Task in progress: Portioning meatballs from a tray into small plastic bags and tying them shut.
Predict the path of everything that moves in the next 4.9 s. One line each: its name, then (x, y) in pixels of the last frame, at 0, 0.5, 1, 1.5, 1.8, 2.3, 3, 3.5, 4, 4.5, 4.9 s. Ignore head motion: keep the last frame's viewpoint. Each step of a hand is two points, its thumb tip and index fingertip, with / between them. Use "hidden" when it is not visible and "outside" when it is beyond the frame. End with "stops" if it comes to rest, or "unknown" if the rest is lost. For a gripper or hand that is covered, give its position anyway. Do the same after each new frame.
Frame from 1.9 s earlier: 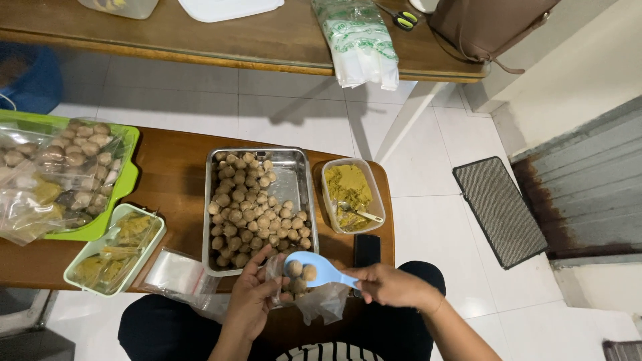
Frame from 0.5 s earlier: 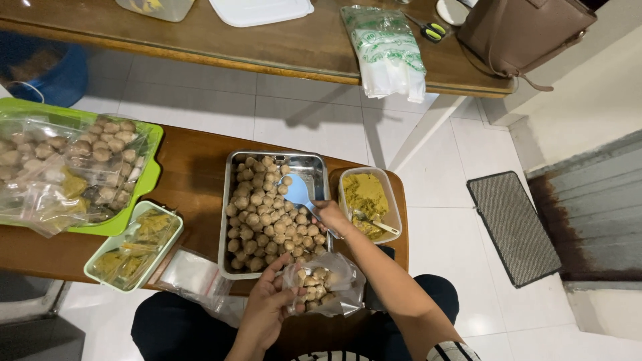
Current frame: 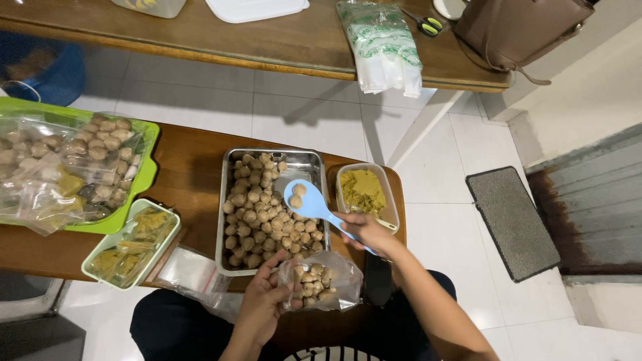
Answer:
light blue plastic scoop: (317, 207) (341, 240) (321, 230) (314, 201) (320, 171) (308, 178) (312, 200) (337, 248) (335, 266) (309, 179) (296, 187)
right hand: (343, 226)/(334, 213) (382, 265)/(360, 242) (345, 245)/(329, 228) (342, 226)/(326, 203) (341, 210)/(332, 181) (325, 210)/(318, 186) (322, 213)/(324, 203) (375, 266)/(353, 253) (380, 292)/(356, 273) (327, 208)/(324, 209) (305, 198)/(306, 189)

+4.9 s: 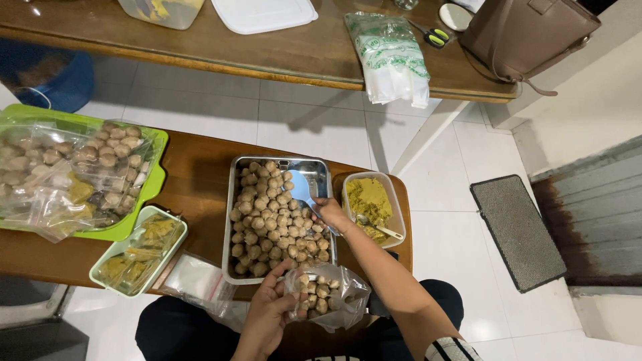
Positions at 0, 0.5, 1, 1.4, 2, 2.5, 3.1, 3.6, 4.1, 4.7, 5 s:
light blue plastic scoop: (304, 195) (327, 213) (349, 237) (320, 220) (323, 226) stops
clear plastic bag of meatballs: (325, 294) (327, 296) (326, 300) (326, 304) (330, 306) (335, 309) (331, 305) (333, 312) (335, 316) (339, 316) (357, 317)
small packet of yellow paste: hidden hidden hidden hidden hidden hidden hidden hidden hidden (279, 287) (306, 294)
left hand: (299, 295)/(292, 263) (299, 294)/(288, 263) (301, 296)/(288, 262) (302, 302)/(293, 268) (309, 300)/(298, 265) (314, 303)/(303, 267) (314, 305)/(303, 268) (270, 287)/(271, 272) (162, 241)/(162, 235) (262, 273)/(264, 269) (324, 314)/(330, 317)
right hand: (313, 206)/(313, 197) (349, 230)/(341, 218) (379, 267)/(366, 245) (333, 243)/(329, 227) (366, 304)/(360, 260) (369, 314)/(377, 323) (344, 328)/(342, 323) (389, 315)/(382, 303) (387, 323)/(379, 289) (389, 311)/(380, 287) (396, 309)/(382, 291)

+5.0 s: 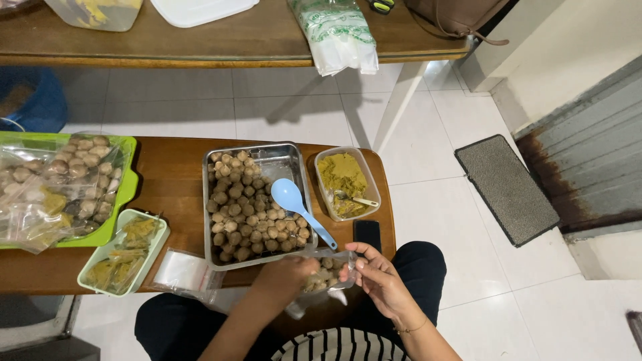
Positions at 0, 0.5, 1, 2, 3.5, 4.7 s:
clear plastic bag of meatballs: (323, 275) (318, 272) (324, 266) (335, 263) (331, 267) (330, 270)
small packet of yellow paste: (276, 263) (317, 269) (324, 263) (334, 257) hidden hidden
left hand: (301, 281)/(306, 283) (306, 280)/(278, 258) (293, 263)/(293, 276) (322, 242)/(323, 245) (322, 237)/(324, 246) (325, 240)/(317, 244)
right hand: (357, 261)/(345, 248) (347, 265)/(342, 248) (356, 250)/(352, 238) (353, 241)/(350, 239) (342, 230)/(330, 234) (328, 246)/(325, 252)

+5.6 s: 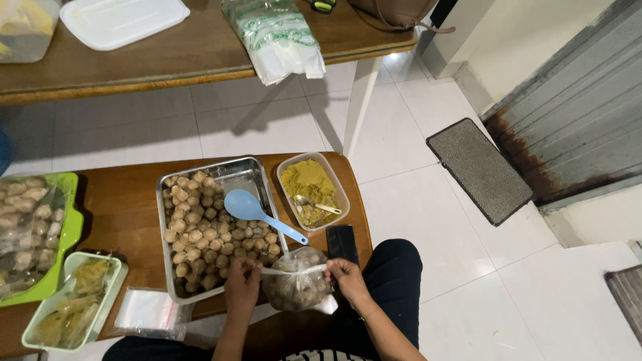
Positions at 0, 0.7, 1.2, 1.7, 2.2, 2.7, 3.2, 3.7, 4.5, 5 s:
clear plastic bag of meatballs: (296, 280) (301, 283) (300, 284) (302, 283) (302, 284) (306, 283) (306, 285) (305, 291) (306, 288) (302, 287)
left hand: (259, 265)/(254, 267) (272, 282)/(277, 285) (273, 277)/(275, 280) (295, 271)/(292, 285) (293, 274)/(295, 274) (305, 281)/(306, 275) (299, 277)/(298, 278) (301, 282)/(300, 286) (295, 279)/(293, 278) (300, 275)/(297, 277)
right hand: (328, 262)/(327, 274) (323, 278)/(313, 277) (320, 284)/(312, 286) (308, 278)/(302, 275) (309, 275)/(304, 273) (304, 281)/(299, 275) (302, 282)/(298, 271) (300, 267)/(302, 263) (304, 284)/(293, 275) (296, 289)/(297, 282)

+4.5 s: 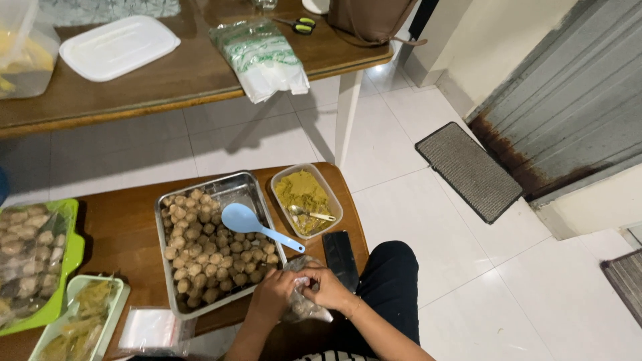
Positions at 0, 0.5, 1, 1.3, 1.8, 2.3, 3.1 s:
left hand: (293, 284)/(291, 284) (297, 279)/(295, 281) (296, 280)/(292, 283) (291, 278)/(286, 282) (290, 280)/(287, 284) (289, 283)/(287, 276) (291, 304)/(293, 298)
right hand: (302, 288)/(291, 280) (295, 294)/(295, 287) (290, 286)/(306, 282) (302, 286)/(314, 289) (309, 303)/(322, 312) (311, 308)/(305, 277) (339, 291)/(337, 262)

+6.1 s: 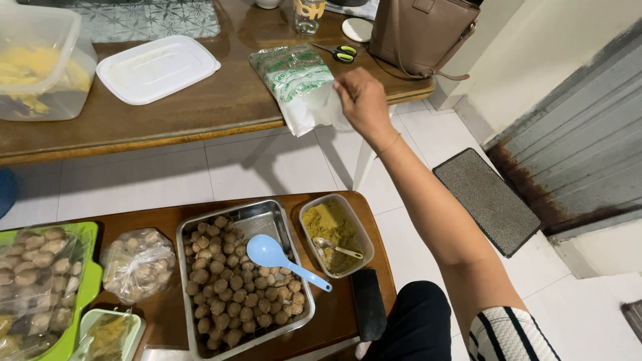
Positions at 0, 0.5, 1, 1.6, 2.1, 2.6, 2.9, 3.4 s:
empty clear plastic bag: (331, 106) (353, 98) (341, 254) (288, 343) outside outside outside outside
right hand: (334, 85)/(334, 85) (392, 48)/(386, 54) (408, 262)/(389, 254) outside outside/(339, 341) outside outside outside

